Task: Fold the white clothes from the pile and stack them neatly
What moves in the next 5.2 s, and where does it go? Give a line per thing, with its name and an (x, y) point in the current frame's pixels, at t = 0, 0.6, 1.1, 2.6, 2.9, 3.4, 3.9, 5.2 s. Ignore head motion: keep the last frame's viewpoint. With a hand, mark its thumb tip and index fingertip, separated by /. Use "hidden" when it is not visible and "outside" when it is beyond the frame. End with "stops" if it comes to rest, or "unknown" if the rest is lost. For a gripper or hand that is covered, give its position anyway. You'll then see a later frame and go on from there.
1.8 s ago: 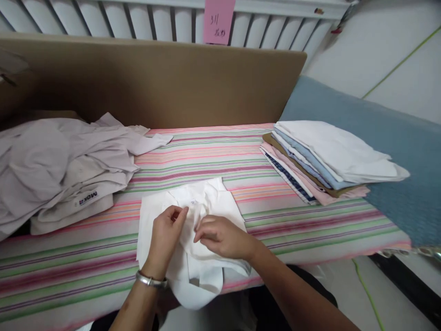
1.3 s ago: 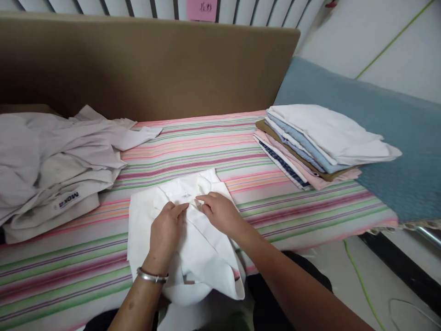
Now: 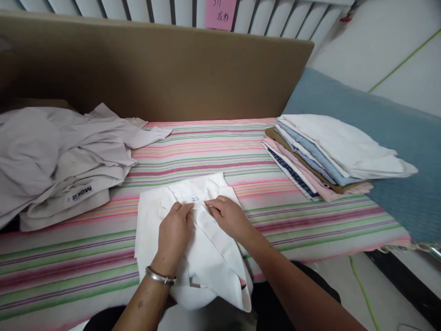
white blouse with neck ties: (194, 234) (195, 240) (205, 257) (196, 260) (194, 263) (192, 268) (196, 270) (199, 249)
left hand: (188, 212)/(194, 205) (180, 235)/(177, 226) (215, 273)/(206, 251) (184, 270)/(187, 268) (202, 278)/(201, 263) (210, 270)/(212, 250) (216, 265)/(221, 260) (194, 239)/(191, 234)
right hand: (211, 207)/(203, 204) (218, 230)/(222, 232) (237, 227)/(225, 221) (232, 258)/(226, 266) (244, 290)/(238, 264) (279, 304)/(255, 229) outside/(172, 259) outside

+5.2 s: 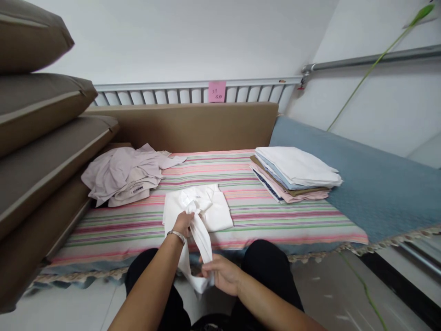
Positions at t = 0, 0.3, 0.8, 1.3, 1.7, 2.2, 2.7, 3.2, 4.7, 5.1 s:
left hand: (197, 213)/(195, 210) (197, 215)/(197, 214) (193, 216)/(189, 215) (181, 202)/(174, 200) (196, 239)/(193, 218) (174, 220)/(169, 214) (175, 205)/(171, 210) (172, 212)/(170, 207) (172, 214)/(171, 217) (173, 209)/(167, 211)
right hand: (205, 268)/(201, 262) (273, 292)/(264, 284) (222, 191)/(214, 183) (205, 196)/(199, 190) (210, 215)/(206, 204) (227, 204)/(226, 197) (224, 197)/(223, 198) (224, 198)/(223, 199) (225, 203)/(226, 208) (224, 201)/(228, 208)

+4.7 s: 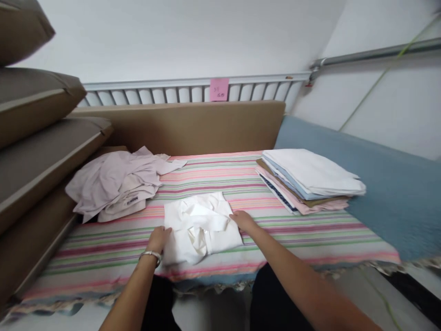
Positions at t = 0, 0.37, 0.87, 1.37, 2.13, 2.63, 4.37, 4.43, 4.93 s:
white blouse with neck ties: (201, 228) (202, 227) (201, 227) (201, 228) (202, 227) (202, 228) (217, 220) (226, 215) (322, 143)
left hand: (171, 229)/(170, 233) (172, 223)/(165, 225) (173, 220)/(171, 226) (171, 221)/(170, 225) (172, 221)/(172, 226) (172, 222)/(171, 225) (192, 201)/(189, 204) (202, 194)/(198, 197) (305, 120)/(293, 123)
right hand: (231, 216)/(233, 221) (231, 213)/(235, 221) (226, 213)/(227, 217) (232, 207)/(230, 211) (228, 207)/(227, 210) (225, 202)/(225, 204) (246, 208)/(240, 205) (257, 204)/(249, 201) (370, 148)/(363, 144)

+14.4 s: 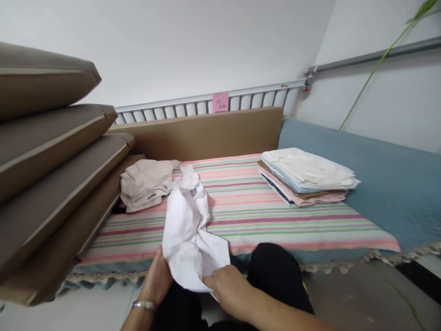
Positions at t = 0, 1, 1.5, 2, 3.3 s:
pale lilac-white shirt: (191, 232) (178, 247) (221, 225) (220, 227) (239, 252)
left hand: (165, 244)/(178, 240) (126, 277)/(126, 269) (199, 271)/(200, 272) (203, 257)/(204, 264) (188, 292)/(189, 296)
right hand: (212, 290)/(207, 289) (217, 260)/(216, 259) (275, 203)/(264, 207) (264, 231)/(264, 227) (297, 267)/(292, 261)

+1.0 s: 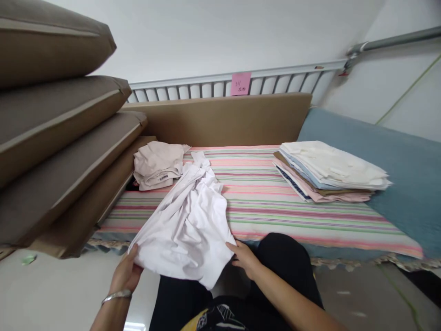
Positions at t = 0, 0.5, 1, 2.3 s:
pale lilac-white shirt: (189, 225) (236, 210) (234, 212) (249, 237)
left hand: (142, 245)/(142, 238) (213, 249)/(213, 250) (216, 237)/(215, 243) (202, 265)/(201, 269)
right hand: (227, 241)/(225, 240) (297, 194)/(283, 197) (280, 220)/(279, 216) (311, 257)/(304, 251)

